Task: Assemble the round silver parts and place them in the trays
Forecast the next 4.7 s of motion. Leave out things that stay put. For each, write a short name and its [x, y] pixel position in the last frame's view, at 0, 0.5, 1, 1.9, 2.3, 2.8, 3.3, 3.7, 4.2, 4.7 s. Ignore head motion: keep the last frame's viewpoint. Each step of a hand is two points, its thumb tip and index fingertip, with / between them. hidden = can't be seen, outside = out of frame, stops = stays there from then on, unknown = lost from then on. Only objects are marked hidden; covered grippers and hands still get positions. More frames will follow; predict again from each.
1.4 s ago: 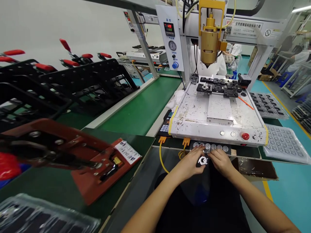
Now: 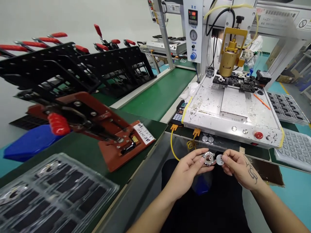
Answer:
round silver ring housing: [208, 158] [210, 162] [210, 163] [203, 158] [201, 161] [188, 158] [158, 139] [144, 140] [122, 146] [120, 150]
round silver ring housing: hidden hidden hidden hidden hidden hidden [95, 161] [100, 159] [63, 177] hidden
small round silver disc: [220, 159] [210, 162] [210, 163] [203, 157] [202, 160] [192, 154] [165, 135] [150, 137] [127, 144] hidden
red toggle press handle: [58, 124] [58, 124] [58, 124] [58, 124] [58, 124] [58, 124] outside [23, 72] stops
left hand: [206, 157]/[209, 150] [209, 163]/[212, 153] [211, 163]/[213, 154] [206, 162]/[204, 158] [202, 163]/[201, 164] [147, 148]/[148, 142] unknown
right hand: [222, 155]/[224, 163] [214, 159]/[217, 166] [214, 159]/[217, 166] [205, 158]/[207, 159] [202, 162]/[204, 162] [194, 160]/[187, 150] [164, 144]/[163, 132] [152, 143]/[149, 137] [130, 149]/[129, 145] unknown

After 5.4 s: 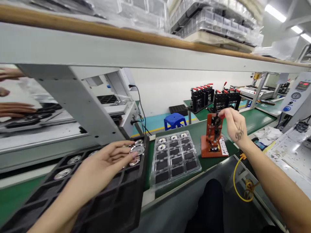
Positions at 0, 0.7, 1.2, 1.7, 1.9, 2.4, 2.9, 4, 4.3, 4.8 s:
round silver ring housing: [138, 150] [28, 197] [46, 194] [46, 194] hidden hidden hidden hidden hidden hidden
round silver ring housing: hidden hidden hidden hidden hidden outside outside [302, 154] [283, 174] [281, 210]
round silver ring housing: [161, 147] [161, 147] [161, 147] [176, 137] [235, 158] outside outside outside stops
red toggle press handle: [222, 115] [221, 124] stops
left hand: [143, 151]/[136, 144] [58, 183]/[52, 187] [149, 149]/[149, 149] [181, 141]/[179, 142] [228, 153]/[233, 158] [300, 176]/outside outside [293, 162]/[292, 150] [276, 181]/[277, 172] [271, 215]/[280, 211]
right hand: [226, 108]/[218, 114] [221, 141]/[217, 129] [243, 176]/[239, 163] unknown

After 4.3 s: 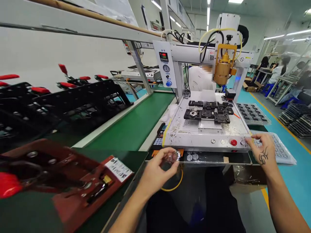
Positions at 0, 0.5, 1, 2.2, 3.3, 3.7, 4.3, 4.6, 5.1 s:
round silver ring housing: [173, 157] [195, 172] [192, 173] [188, 180] [187, 186] [189, 186] [190, 187] [191, 186] [188, 182]
small round silver disc: hidden hidden hidden [203, 176] [193, 184] [195, 185] [196, 185] [196, 184] [190, 183]
left hand: [177, 163]/[176, 154] [195, 179]/[197, 170] [192, 181]/[196, 172] [189, 179]/[192, 171] [192, 187]/[195, 174] [193, 186]/[197, 174] [195, 185]/[199, 175] [197, 187]/[199, 176] [190, 185]/[191, 167]
right hand: [247, 136]/[251, 137] [212, 167]/[209, 167] [198, 168]/[194, 170] [203, 173]/[206, 177] [195, 180]/[201, 185] [197, 180]/[201, 184] [198, 180]/[202, 185] [198, 180]/[202, 185] [194, 181]/[193, 181]

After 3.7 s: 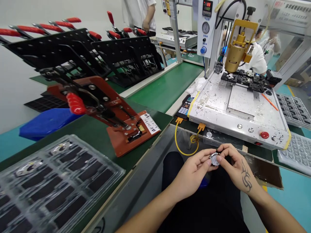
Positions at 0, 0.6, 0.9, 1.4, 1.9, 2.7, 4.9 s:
round silver ring housing: [215, 159] [216, 160] [216, 159] [214, 155] [206, 154] [186, 140] [122, 143]
small round silver disc: [215, 159] [216, 160] [217, 159] [212, 156] [206, 153] [190, 136] hidden
red toggle press handle: [76, 104] [76, 104] [76, 104] [76, 104] [76, 104] [87, 103] [42, 47]
left hand: [216, 161]/[219, 151] [218, 160]/[220, 152] [218, 162]/[220, 153] [212, 158]/[214, 142] [209, 157]/[208, 156] [106, 104]/[100, 123] unknown
right hand: [218, 156]/[220, 161] [219, 157]/[222, 163] [219, 157]/[222, 163] [216, 156]/[214, 155] [208, 154]/[208, 153] [193, 144]/[189, 132] unknown

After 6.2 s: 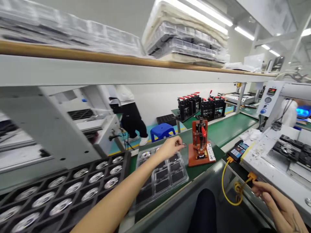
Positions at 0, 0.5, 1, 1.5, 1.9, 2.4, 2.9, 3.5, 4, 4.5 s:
round silver ring housing: hidden [291, 146] [291, 146] [294, 140] [291, 136] [270, 152] [256, 183] [257, 197] [257, 195] [265, 198]
round silver ring housing: [183, 145] [272, 179] outside outside [296, 147] [296, 147] [303, 142] [303, 142] hidden hidden
left hand: [185, 146]/[183, 146] [260, 180]/[268, 184] [283, 147]/[286, 139] [288, 144]/[289, 139] [286, 144]/[286, 135] [263, 160]/[263, 149] [253, 190]/[253, 182] [254, 207]/[257, 199] [253, 205]/[256, 199] [267, 210]/[264, 198]
right hand: [262, 192]/[253, 186] [258, 186]/[257, 172] outside outside [283, 146]/[286, 145] [284, 144]/[286, 144] outside [267, 198]/[260, 189] [259, 208]/[255, 208] [292, 216]/[286, 215]

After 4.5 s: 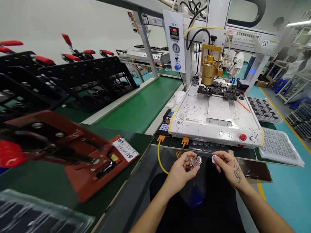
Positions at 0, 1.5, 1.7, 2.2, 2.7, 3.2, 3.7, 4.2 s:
round silver ring housing: [196, 161] [191, 175] [191, 175] [192, 173] [186, 170] [174, 180] [139, 183] [87, 182]
small round silver disc: [214, 159] [194, 174] [194, 174] [195, 172] [190, 168] [180, 175] [164, 160] [134, 153]
red toggle press handle: [10, 154] [10, 154] [10, 154] [10, 154] [10, 154] [10, 154] outside hidden
left hand: [200, 167]/[197, 157] [191, 174]/[196, 164] [191, 175]/[197, 164] [195, 177]/[197, 166] [188, 173]/[184, 161] [181, 176]/[181, 178] [36, 154]/[31, 179] unknown
right hand: [214, 156]/[212, 156] [197, 170]/[201, 175] [197, 170]/[201, 176] [197, 173]/[203, 177] [190, 168]/[194, 169] [182, 182]/[178, 165] [167, 170]/[162, 155] [134, 161]/[132, 150]

